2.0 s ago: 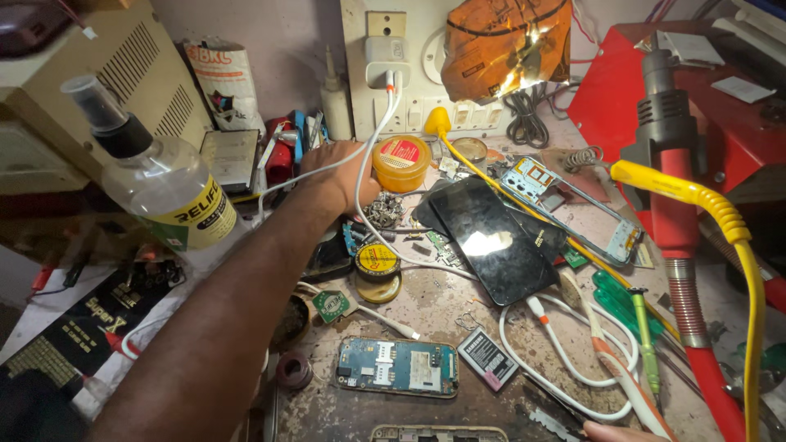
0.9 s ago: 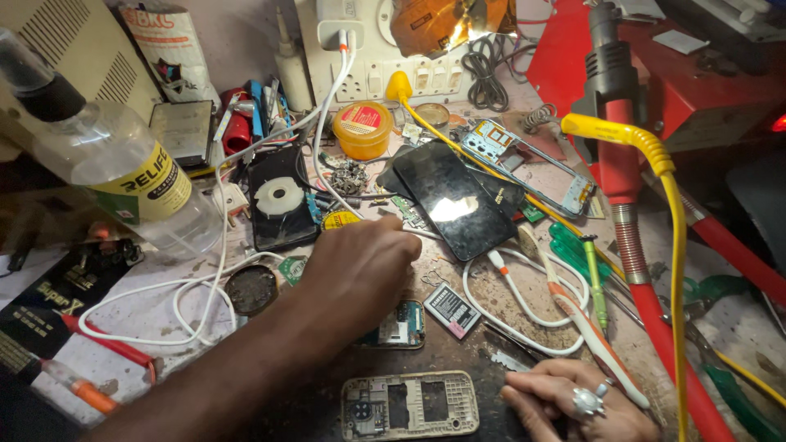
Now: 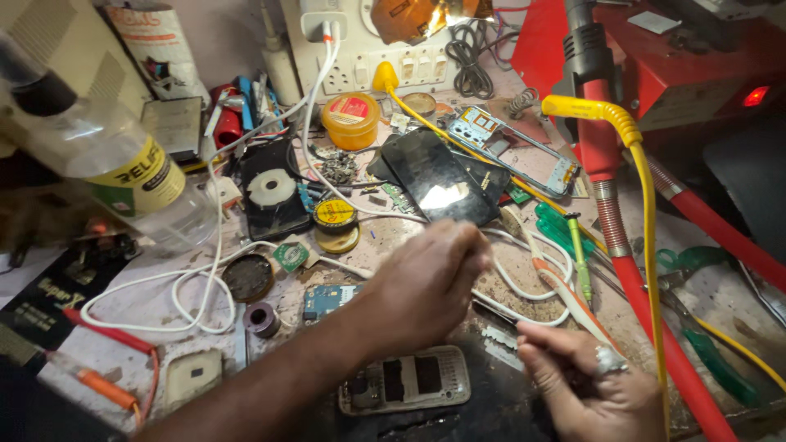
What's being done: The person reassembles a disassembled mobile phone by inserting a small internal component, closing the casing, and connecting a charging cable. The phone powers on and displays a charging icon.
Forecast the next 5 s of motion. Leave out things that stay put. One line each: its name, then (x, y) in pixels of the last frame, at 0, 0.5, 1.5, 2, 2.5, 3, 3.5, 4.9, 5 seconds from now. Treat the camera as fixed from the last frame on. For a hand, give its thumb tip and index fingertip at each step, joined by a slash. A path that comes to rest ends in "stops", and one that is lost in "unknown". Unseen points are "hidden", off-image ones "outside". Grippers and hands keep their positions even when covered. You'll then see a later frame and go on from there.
tiny metal phone component: hidden (517, 319) (485, 302) (470, 294) (459, 310) (464, 322) (468, 330) (464, 335) (465, 338)
left hand: (484, 264)/(477, 262) (511, 311)/(511, 327) (470, 291)/(464, 300) (452, 307)/(444, 296) (446, 321)/(442, 304) (450, 332)/(445, 317) (457, 342)/(451, 334) (452, 347)/(447, 343) (453, 349)/(449, 347)
right hand: (522, 350)/(524, 327) (522, 328)/(524, 305) (493, 302)/(490, 291) (486, 309)/(486, 289) (474, 329)/(475, 311) (485, 334)/(478, 313) (493, 333)/(508, 292) (487, 347)/(532, 303) (485, 352)/(536, 309)

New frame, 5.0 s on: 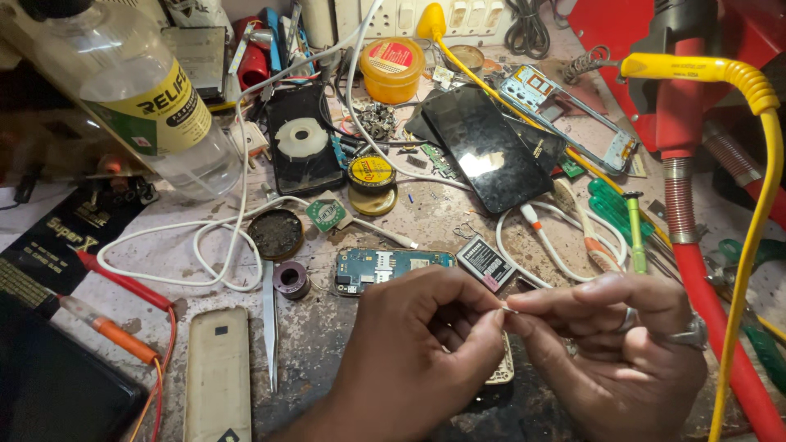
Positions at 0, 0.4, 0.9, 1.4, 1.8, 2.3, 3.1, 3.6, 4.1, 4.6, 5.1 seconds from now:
tiny metal phone component: (507, 309) (508, 306) (510, 302) (530, 304) (521, 312) (503, 301) (508, 309) hidden hidden hidden hidden
beige phone housing frame: (494, 365) (494, 365) (494, 365) (494, 365) (494, 365) (494, 365) (494, 365) (474, 360) (489, 381) (493, 385) (487, 385)
left hand: (496, 320)/(489, 317) (495, 315)/(497, 309) (489, 323)/(501, 305) (508, 328)/(512, 310) (517, 327)/(513, 316) (497, 310)/(487, 311) (506, 327)/(489, 304) (482, 402)/(489, 305) (491, 347)/(504, 304) (499, 350)/(493, 291) (488, 352)/(489, 293)
right hand: (524, 326)/(590, 286) (524, 333)/(581, 290) (518, 321)/(577, 292) (548, 312)/(608, 277) (539, 317)/(609, 295) (525, 326)/(556, 294) (526, 320)/(566, 282) (524, 373)/(566, 334) (540, 353)/(581, 313) (517, 342)/(537, 292) (510, 337)/(527, 300)

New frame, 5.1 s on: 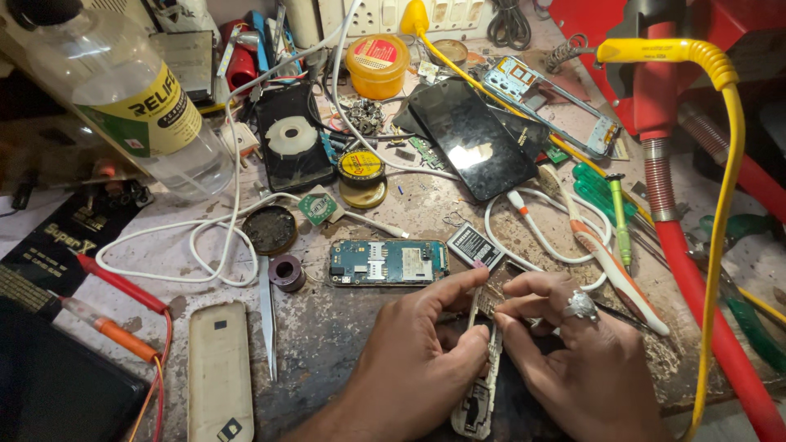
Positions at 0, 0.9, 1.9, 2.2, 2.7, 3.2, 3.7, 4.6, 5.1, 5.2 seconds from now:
beige phone housing frame: (480, 362) (516, 363) (496, 360) (486, 317) (469, 297) (474, 285) (455, 243) (495, 263) (506, 270) (508, 271)
dark metal tweezers: (602, 308) (602, 308) (602, 308) (602, 308) (602, 308) (520, 264) (656, 299) (580, 372) stops
left hand: (482, 333)/(482, 278) (474, 341)/(507, 256) (485, 374)/(513, 263) (497, 357)/(494, 245) (498, 346)/(490, 263) (494, 348)/(488, 246) (464, 301)/(472, 222) (498, 349)/(521, 281) (502, 349)/(529, 281) (506, 351)/(530, 284)
right hand: (504, 319)/(519, 282) (544, 316)/(531, 285) (518, 332)/(515, 316) (541, 317)/(529, 301) (560, 301)/(563, 273) (539, 282)/(543, 262) (639, 313)/(671, 286) (547, 363)/(577, 355) (552, 365)/(591, 358) (550, 363)/(590, 359)

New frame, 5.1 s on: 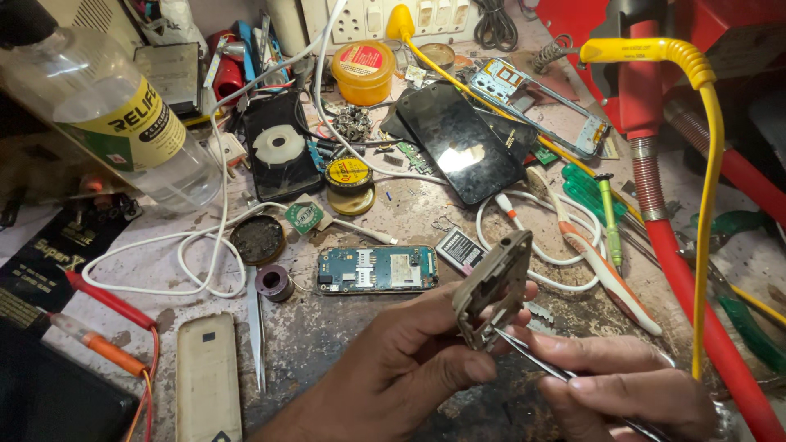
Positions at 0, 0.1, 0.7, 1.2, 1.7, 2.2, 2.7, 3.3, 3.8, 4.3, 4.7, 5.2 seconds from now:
dark metal tweezers: (577, 383) (580, 384) (579, 373) (602, 372) (600, 369) (586, 370) (574, 374) (574, 372) (571, 372) (573, 373) (562, 382) (553, 380)
left hand: (494, 370)/(522, 295) (498, 371)/(523, 299) (489, 356)/(514, 310) (470, 337)/(494, 276) (465, 351)/(492, 288) (455, 352)/(502, 276) (454, 350)/(506, 269) (457, 342)/(494, 271) (453, 345)/(492, 269) (449, 343)/(492, 264) (456, 334)/(489, 267) (456, 333)/(484, 272)
right hand: (550, 381)/(589, 375) (547, 380)/(587, 376) (522, 353)/(554, 360) (527, 349)/(556, 344) (527, 354)/(552, 351) (528, 353)/(554, 350) (525, 359)/(554, 359) (519, 347)/(547, 344) (507, 354)/(537, 355) (508, 356)/(539, 352) (505, 355)/(530, 359) (506, 347)/(531, 351)

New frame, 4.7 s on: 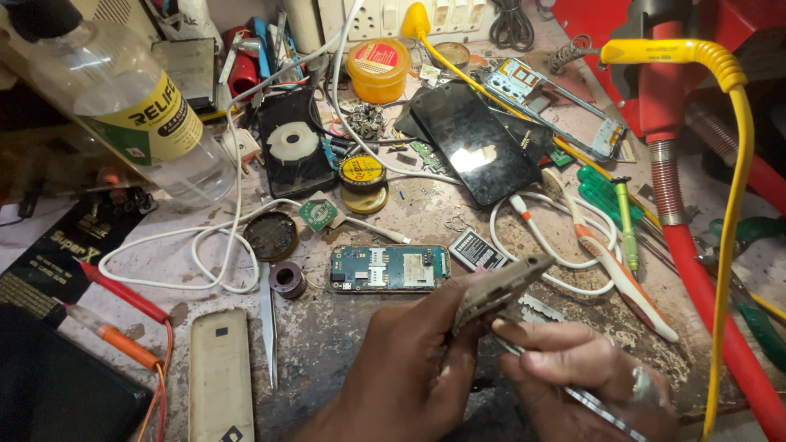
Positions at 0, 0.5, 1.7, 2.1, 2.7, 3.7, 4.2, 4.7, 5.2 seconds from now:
beige phone housing frame: (501, 293) (496, 287) (463, 254) (485, 266) (538, 243) (457, 267) (462, 283) (471, 293) (475, 295)
phone body with blue circuit board: (389, 269) (389, 269) (389, 269) (389, 269) (397, 263) (387, 270) (427, 277) (434, 286) (454, 291)
dark metal tweezers: (577, 392) (567, 389) (516, 222) stops
white and orange toothbrush: (605, 255) (605, 255) (580, 203) (583, 222) stops
left hand: (466, 338)/(501, 271) (466, 337)/(496, 277) (478, 309)/(479, 239) (472, 293)/(506, 256) (398, 298)/(388, 222) (384, 308)/(360, 245) (401, 317)/(403, 236) (418, 342)/(425, 237) (438, 363)/(438, 244)
right hand: (514, 360)/(540, 364) (515, 352)/(541, 357) (569, 262)/(582, 215) (548, 318)/(506, 288) (559, 302)/(557, 236) (492, 316)/(506, 246) (498, 330)/(532, 247) (514, 340)/(557, 243) (521, 341)/(564, 244)

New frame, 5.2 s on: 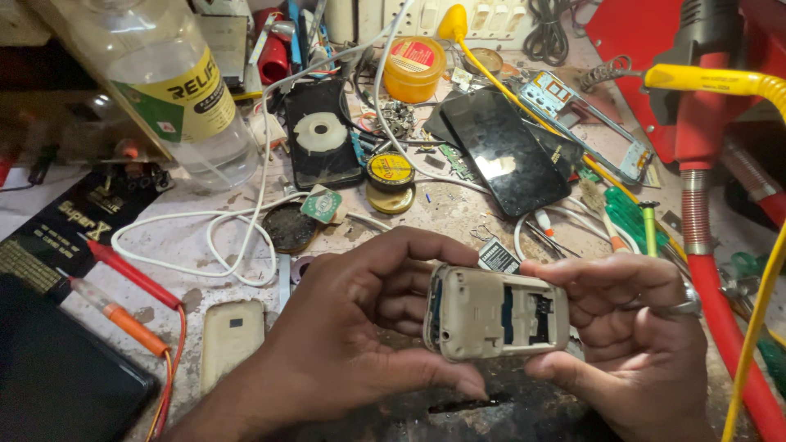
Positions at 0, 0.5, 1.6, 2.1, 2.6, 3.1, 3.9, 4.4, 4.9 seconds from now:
beige phone housing frame: (501, 314) (496, 316) (484, 313) (487, 323) (486, 337) (486, 338) (514, 312) (526, 311) (499, 313)
phone body with blue circuit board: (485, 309) (491, 312) (486, 298) (489, 313) (488, 329) (487, 330) (516, 303) (529, 300) (499, 303)
left hand: (467, 385)/(471, 259) (469, 394)/(475, 262) (457, 326)/(470, 288) (466, 340)/(478, 302) (478, 353)/(491, 320) (480, 356)/(501, 320) (370, 371)/(322, 362) (515, 323)/(518, 289) (508, 327)/(501, 275)
right hand: (540, 364)/(593, 270) (523, 364)/(556, 284) (551, 329)/(536, 294) (543, 338)/(541, 303) (514, 354)/(517, 313) (522, 347)/(532, 316) (554, 319)/(554, 293) (572, 323)/(561, 296) (540, 338)/(526, 313)

